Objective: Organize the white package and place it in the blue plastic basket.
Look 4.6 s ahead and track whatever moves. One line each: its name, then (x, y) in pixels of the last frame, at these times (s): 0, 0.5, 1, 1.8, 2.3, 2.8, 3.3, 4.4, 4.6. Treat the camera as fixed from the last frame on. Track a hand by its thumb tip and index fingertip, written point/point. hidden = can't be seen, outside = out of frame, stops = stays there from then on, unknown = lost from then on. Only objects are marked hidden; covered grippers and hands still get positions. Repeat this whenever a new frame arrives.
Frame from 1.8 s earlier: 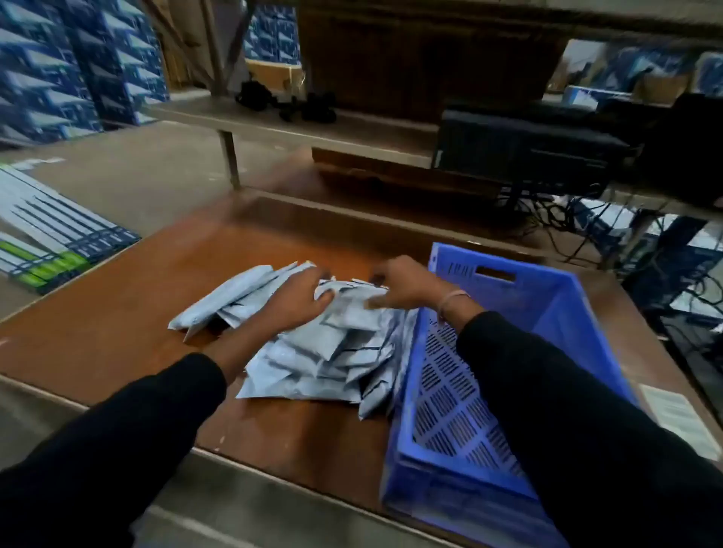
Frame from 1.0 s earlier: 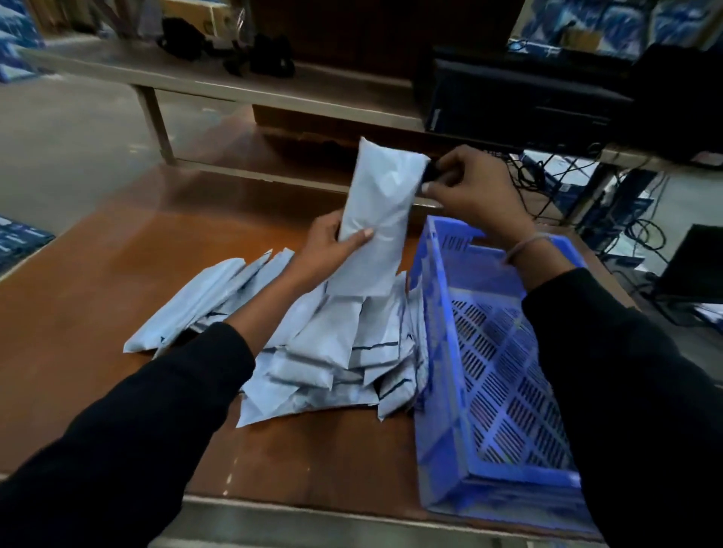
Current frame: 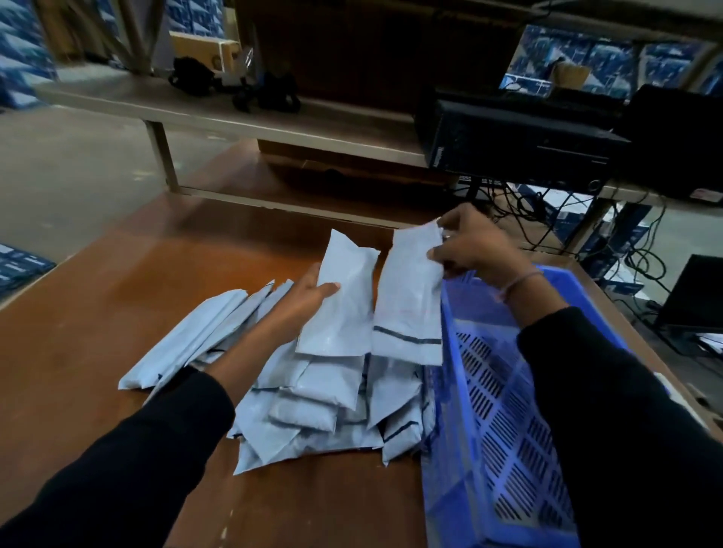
white plastic mailer package: (341, 296) (386, 238) hidden hidden hidden hidden hidden hidden hidden
white plastic mailer package: (409, 294) (413, 264) (525, 249) (478, 338) (488, 340) (489, 336) (478, 340) stops
white plastic mailer package: (392, 386) (392, 386) (392, 386) (392, 386) (392, 386) (392, 386) (392, 386) (385, 289) (337, 274)
left hand: (340, 278)/(333, 262) (420, 268)/(396, 226) (509, 268)/(533, 212) (461, 324)/(464, 307) (475, 376)/(480, 332) (484, 358)/(483, 328) (417, 296)/(416, 284) (388, 326)/(383, 297) (344, 285)/(336, 272)
right hand: (431, 252)/(442, 228) (442, 245)/(465, 225) (559, 253)/(570, 207) (512, 333)/(536, 321) (512, 357)/(505, 330) (521, 349)/(515, 317) (480, 296)/(471, 278) (400, 256)/(394, 246) (381, 244)/(394, 243)

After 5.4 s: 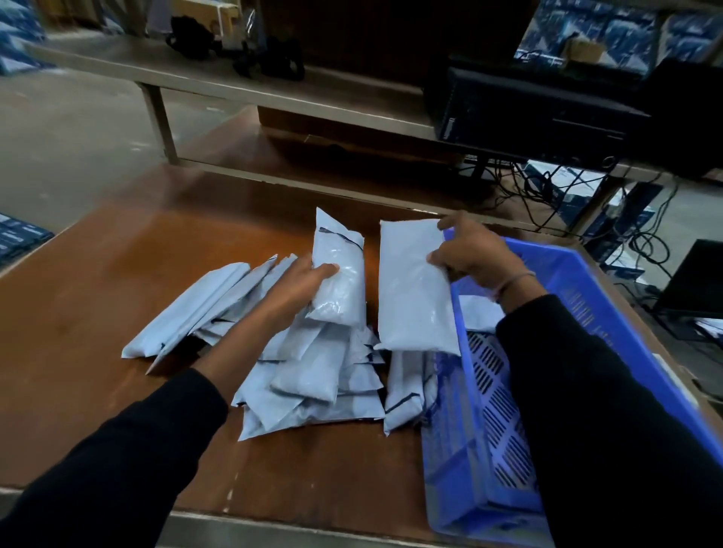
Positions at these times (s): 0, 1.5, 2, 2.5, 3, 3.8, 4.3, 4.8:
white plastic mailer package: (338, 271) (518, 290) (493, 315) (501, 314) hidden hidden hidden hidden
white plastic mailer package: (415, 288) (518, 278) (495, 298) stops
white plastic mailer package: (404, 384) (404, 384) (404, 384) (404, 384) (404, 384) (407, 340) (338, 291) (326, 294)
white plastic mailer package: hidden hidden hidden hidden (431, 370) (431, 370) (431, 370) (406, 363)
left hand: (337, 262)/(333, 255) (486, 290)/(508, 258) (460, 307)/(480, 282) (498, 287)/(495, 266) (358, 275)/(352, 268) (385, 314)/(361, 291) (338, 279)/(323, 272) (321, 287)/(308, 273)
right hand: (431, 256)/(439, 229) (558, 294)/(550, 276) (517, 321)/(520, 292) (530, 305)/(525, 285) (402, 302)/(405, 299) (405, 289)/(399, 279) (393, 279)/(399, 279) (403, 336)/(404, 306)

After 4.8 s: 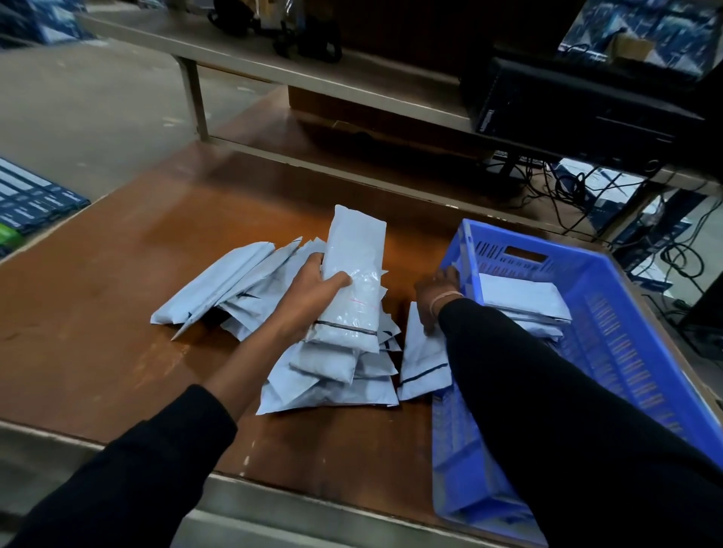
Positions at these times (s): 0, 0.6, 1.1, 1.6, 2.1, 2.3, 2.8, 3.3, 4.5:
white plastic mailer package: (351, 278) (347, 277) (354, 261) hidden hidden hidden hidden hidden hidden
white plastic mailer package: (424, 353) (426, 346) (434, 325) (393, 256) (414, 269) (450, 256) (592, 248) (532, 285) (522, 284)
left hand: (348, 270)/(335, 255) (346, 270)/(330, 254) (353, 256)/(334, 239) (363, 245)/(375, 255) (415, 281)/(402, 242) (446, 279)/(454, 228) (539, 255)/(563, 221) (493, 280)/(521, 254) (480, 268)/(470, 249)
right hand: (422, 327)/(424, 297) (422, 286)/(419, 282) (448, 256)/(422, 244) (451, 185)/(419, 156) (475, 227)/(465, 196) (492, 240)/(495, 179) (628, 260)/(651, 250) (576, 290)/(566, 274) (520, 280)/(523, 272)

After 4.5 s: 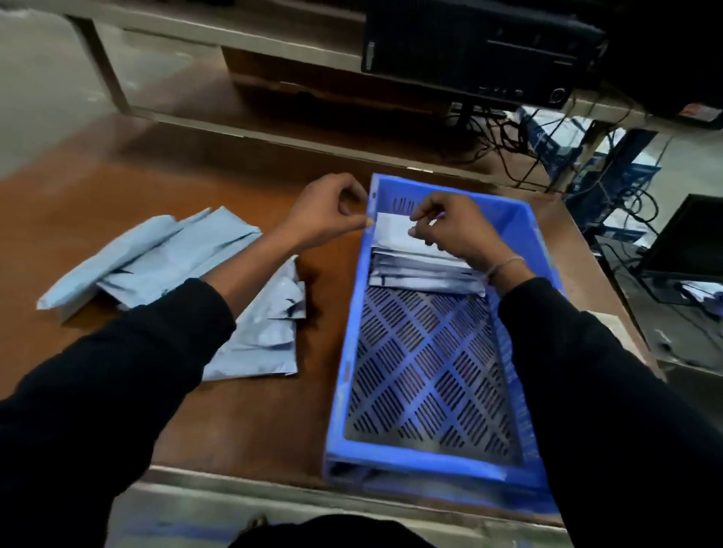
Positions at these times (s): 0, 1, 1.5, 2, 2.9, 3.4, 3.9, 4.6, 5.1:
white plastic mailer package: hidden (224, 252) (183, 217) (181, 221) (281, 179) (466, 181) hidden hidden hidden
white plastic mailer package: hidden (165, 309) (165, 309) (191, 288) (283, 208) (464, 225) (442, 315) (441, 321) (438, 300)
left hand: (368, 223)/(359, 203) (223, 221)/(216, 207) (203, 204)/(194, 195) (191, 211)/(187, 197) (305, 242)/(303, 171) (429, 239)/(447, 179) (419, 312)/(409, 284) (419, 351)/(418, 308) (419, 353)/(413, 299)
right hand: (415, 233)/(418, 224) (279, 213)/(270, 204) (283, 233)/(288, 240) (258, 256)/(262, 251) (357, 190)/(394, 164) (518, 233)/(539, 172) (481, 318)/(484, 311) (460, 354)/(456, 307) (448, 315)/(461, 283)

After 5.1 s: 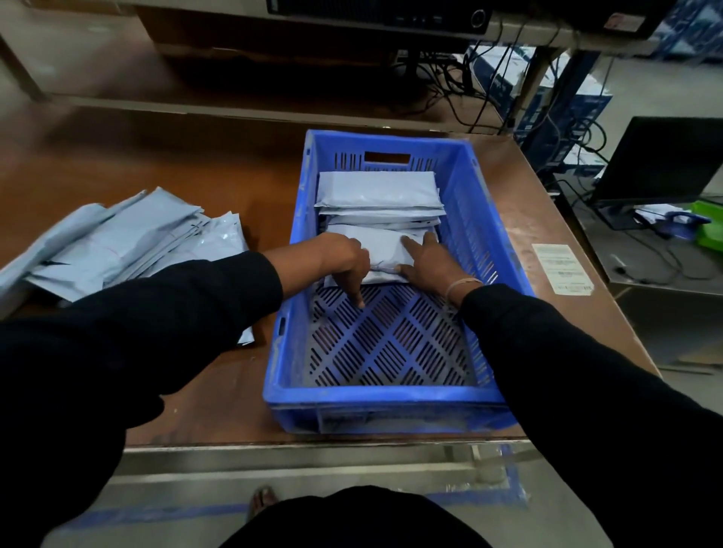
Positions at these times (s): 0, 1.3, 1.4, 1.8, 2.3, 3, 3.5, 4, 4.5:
white plastic mailer package: (141, 313) (141, 313) (141, 313) (174, 278) (121, 201) (122, 206) (145, 221) (138, 206) (165, 242)
white plastic mailer package: hidden (206, 311) (206, 311) (206, 311) (206, 311) (183, 307) (181, 311) (232, 267) (231, 224)
left hand: (368, 304)/(360, 254) (164, 206)/(167, 199) (152, 206)/(156, 199) (168, 235)/(165, 211) (115, 193)/(110, 179) (113, 205)/(108, 179) (135, 218)/(124, 191) (127, 202)/(116, 179) (173, 195)/(198, 196)
right hand: (398, 265)/(409, 233) (208, 228)/(217, 226) (200, 247)/(213, 242) (217, 226)/(218, 220) (207, 260)/(216, 255) (238, 269)/(234, 269) (224, 300)/(231, 295) (253, 200)/(247, 166) (271, 169)/(276, 136)

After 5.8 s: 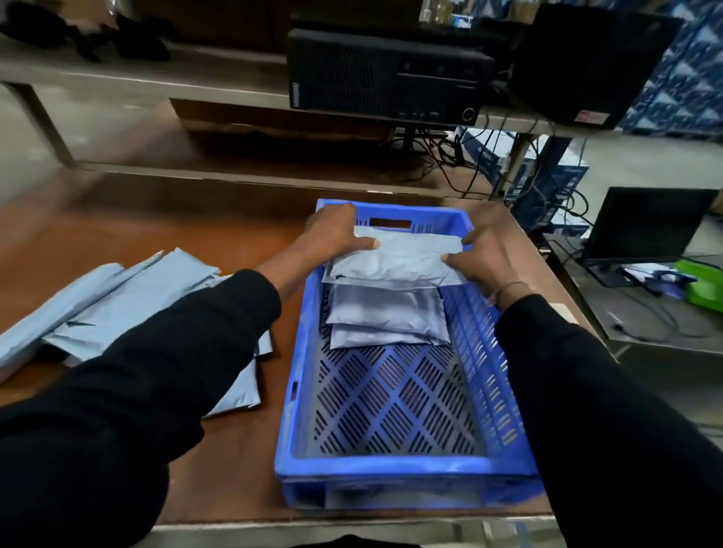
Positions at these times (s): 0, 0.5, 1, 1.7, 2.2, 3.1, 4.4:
white plastic mailer package: hidden hidden hidden hidden (142, 301) (136, 270) (175, 259)
white plastic mailer package: hidden hidden hidden (221, 316) (221, 316) (221, 316) (255, 289)
left hand: (377, 242)/(349, 225) (386, 265)/(375, 236) (367, 269)/(375, 239) (282, 238)/(279, 219) (148, 256)/(152, 249) (138, 253)/(147, 258) (182, 254)/(193, 246)
right hand: (444, 256)/(458, 250) (432, 241)/(442, 227) (411, 253)/(406, 239) (330, 230)/(322, 213) (208, 286)/(208, 289) (175, 240)/(176, 238) (265, 278)/(228, 251)

